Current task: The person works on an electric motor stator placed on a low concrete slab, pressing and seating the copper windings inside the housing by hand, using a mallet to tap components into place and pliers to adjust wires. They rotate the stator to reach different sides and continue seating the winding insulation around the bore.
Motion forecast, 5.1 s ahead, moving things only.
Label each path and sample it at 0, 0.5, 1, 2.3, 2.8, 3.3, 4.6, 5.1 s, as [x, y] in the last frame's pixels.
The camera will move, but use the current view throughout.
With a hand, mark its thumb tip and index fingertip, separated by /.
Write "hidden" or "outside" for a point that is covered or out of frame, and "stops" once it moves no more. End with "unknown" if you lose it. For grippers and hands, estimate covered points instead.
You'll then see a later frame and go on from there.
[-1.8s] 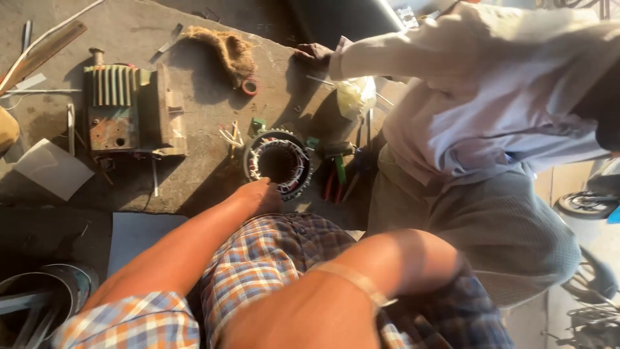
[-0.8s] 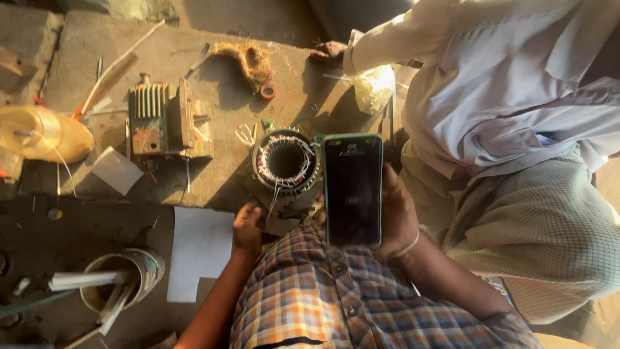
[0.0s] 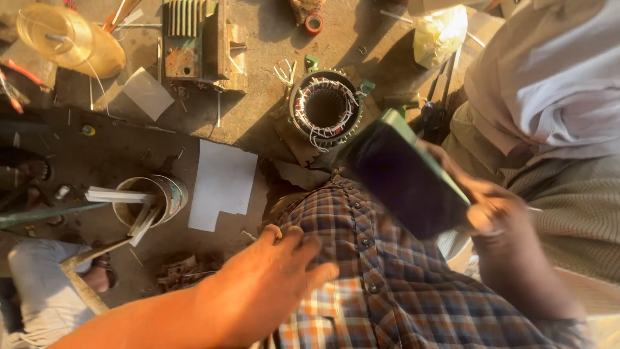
smartphone in green case: [405, 176] hidden hidden [180, 222] stops
left hand: [293, 308]/[333, 264] [263, 290]/[316, 252] [254, 289]/[288, 246] [299, 126]/[300, 129] [300, 127]/[301, 134] [300, 129]/[297, 133] [305, 127]/[304, 132] [311, 135]/[307, 136]
right hand: [463, 220]/[395, 169] outside/[363, 336] [370, 310]/[311, 295] [321, 135]/[326, 140] [358, 113]/[358, 116] [318, 122]/[320, 129] [315, 126]/[323, 127] [316, 173]/[317, 175]

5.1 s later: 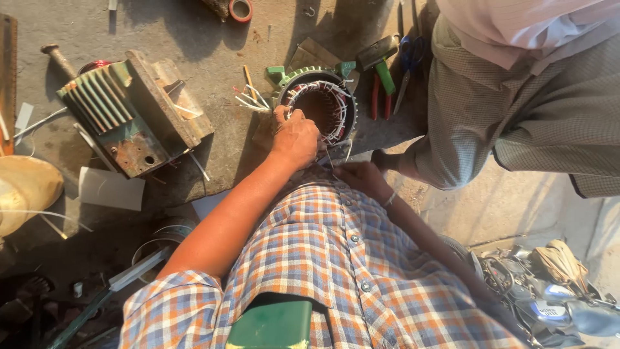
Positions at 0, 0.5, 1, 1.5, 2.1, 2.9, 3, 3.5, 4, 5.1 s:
green motor stator with windings: [316, 109] [317, 109] [314, 106] [314, 105] [315, 106] [314, 104] [314, 104] [312, 102] [306, 100] [307, 100]
left hand: [314, 141]/[310, 143] [313, 136]/[313, 138] [312, 136]/[311, 135] [315, 136]/[308, 130] [305, 131]/[307, 108] [312, 135]/[311, 140] [310, 135]/[310, 139] [314, 137]/[310, 144] [309, 128]/[306, 134] [305, 121]/[307, 127]
right hand: [336, 172]/[335, 171] [359, 176]/[350, 168] [326, 126]/[333, 120] [323, 131]/[333, 120] [312, 131]/[321, 130] [325, 112]/[326, 115] [322, 110]/[323, 112] [312, 113]/[314, 110] [312, 113]/[309, 110] [314, 113]/[314, 113]

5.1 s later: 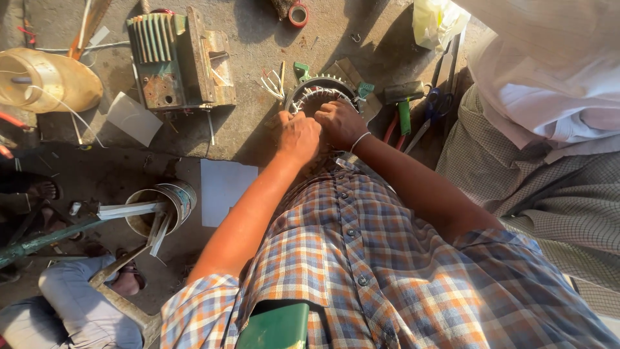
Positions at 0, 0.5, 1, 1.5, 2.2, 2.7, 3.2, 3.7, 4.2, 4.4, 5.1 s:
green motor stator with windings: [322, 111] [322, 114] [325, 116] [324, 116] [325, 116] [323, 116] [322, 116] [323, 120] [331, 117] [335, 116] [337, 115]
mallet with green handle: [403, 95] [403, 95] [403, 95] [403, 95] [403, 95] [403, 95] [403, 95] [404, 96] [399, 150] [361, 157] [350, 153]
left hand: [314, 130]/[314, 136] [308, 141]/[313, 143] [327, 150]/[324, 147] [321, 141]/[317, 148] [328, 145]/[319, 144] [325, 145]/[318, 147] [337, 132]/[338, 132] [325, 127]/[321, 122] [330, 116]/[326, 121] [335, 114]/[331, 119] [339, 112]/[336, 116]
right hand: [323, 125]/[323, 124] [320, 134]/[328, 130] [339, 167]/[335, 158] [376, 185]/[364, 184] [329, 135]/[339, 135] [339, 105]/[341, 107] [368, 121]/[367, 107] [394, 117]/[413, 106] [389, 159]/[396, 141] [359, 168]/[363, 152] [346, 168]/[351, 158]

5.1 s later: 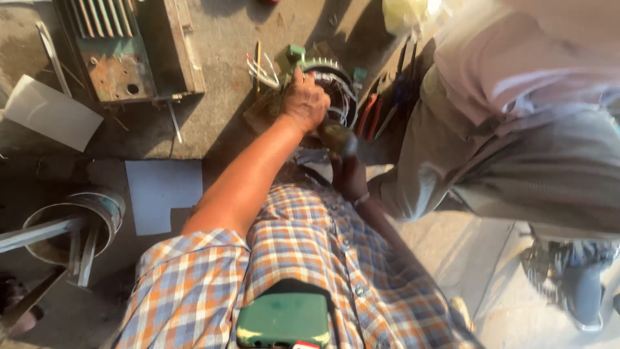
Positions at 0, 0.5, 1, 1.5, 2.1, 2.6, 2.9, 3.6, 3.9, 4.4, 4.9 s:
green motor stator with windings: [318, 100] [313, 103] [315, 103] [312, 102] [313, 101] [314, 100] [314, 100] [314, 100] [308, 97] stops
mallet with green handle: [338, 139] [345, 101] [320, 105] [335, 91] [335, 78] [348, 87] [360, 126] [360, 113] [365, 107] stops
left hand: [321, 97]/[315, 102] [331, 167]/[330, 167] [330, 167]/[328, 168] [328, 165]/[327, 166] [330, 161]/[327, 162] [329, 160]/[327, 160] [327, 158]/[326, 158] [315, 139]/[317, 139] [312, 109]/[314, 112] [306, 104]/[309, 107] [297, 106]/[301, 107]
right hand: [335, 154]/[337, 144] [359, 121]/[360, 112] [336, 122]/[335, 115] [331, 117]/[333, 123] [339, 108]/[345, 103] [347, 122]/[359, 98] [352, 142]/[359, 128] [363, 116]/[369, 106] [331, 118]/[326, 112] [340, 143]/[336, 137] [353, 141]/[346, 137]

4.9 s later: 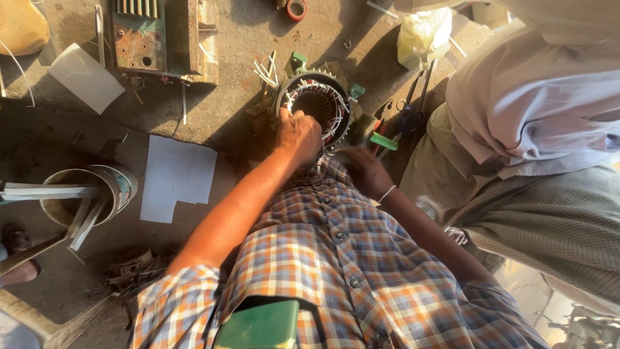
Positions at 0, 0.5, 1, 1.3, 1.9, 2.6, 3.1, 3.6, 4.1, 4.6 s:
left hand: [301, 117]/[305, 119] [302, 129]/[313, 117] [310, 134]/[310, 133] [308, 123]/[311, 130] [309, 126]/[312, 133] [309, 128]/[311, 134] [316, 130]/[314, 133] [311, 122]/[312, 132] [310, 129]/[312, 137] [320, 122]/[323, 121]
right hand: [345, 156]/[339, 151] [338, 146]/[346, 147] [332, 137]/[341, 125] [368, 166]/[370, 162] [328, 141]/[333, 139] [330, 145]/[336, 141] [361, 86]/[359, 80] [318, 115]/[318, 114] [315, 111]/[315, 111] [336, 116]/[332, 106]

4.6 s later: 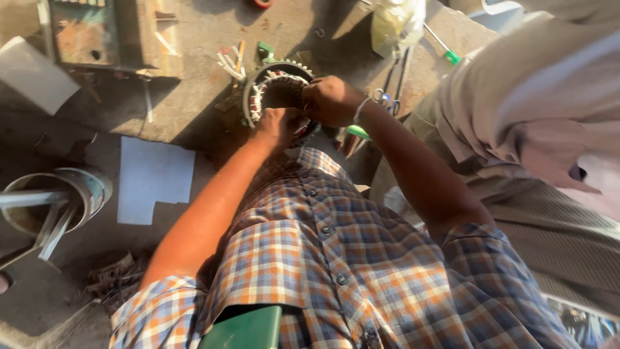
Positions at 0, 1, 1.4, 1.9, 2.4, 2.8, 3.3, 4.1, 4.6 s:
mallet with green handle: [353, 130] [353, 130] [353, 130] [353, 130] [353, 130] [353, 130] [353, 130] [343, 124] [334, 167]
blue-handled scissors: [386, 105] [411, 110] [359, 141] [338, 145] [328, 139] [337, 124] [352, 105] [374, 83] [374, 83]
left hand: [294, 116]/[297, 114] [294, 112]/[307, 108] [295, 109]/[305, 107] [293, 110]/[308, 106] [291, 111]/[306, 106] [300, 106]/[298, 111] [297, 104]/[295, 109] [286, 107]/[294, 108] [273, 123]/[288, 120]
right hand: [308, 109]/[304, 99] [384, 116]/[385, 104] [327, 151]/[329, 140] [312, 153]/[312, 142] [304, 149]/[305, 140] [308, 141]/[312, 136] [317, 119]/[320, 119] [348, 135]/[356, 113] [322, 176]/[318, 169]

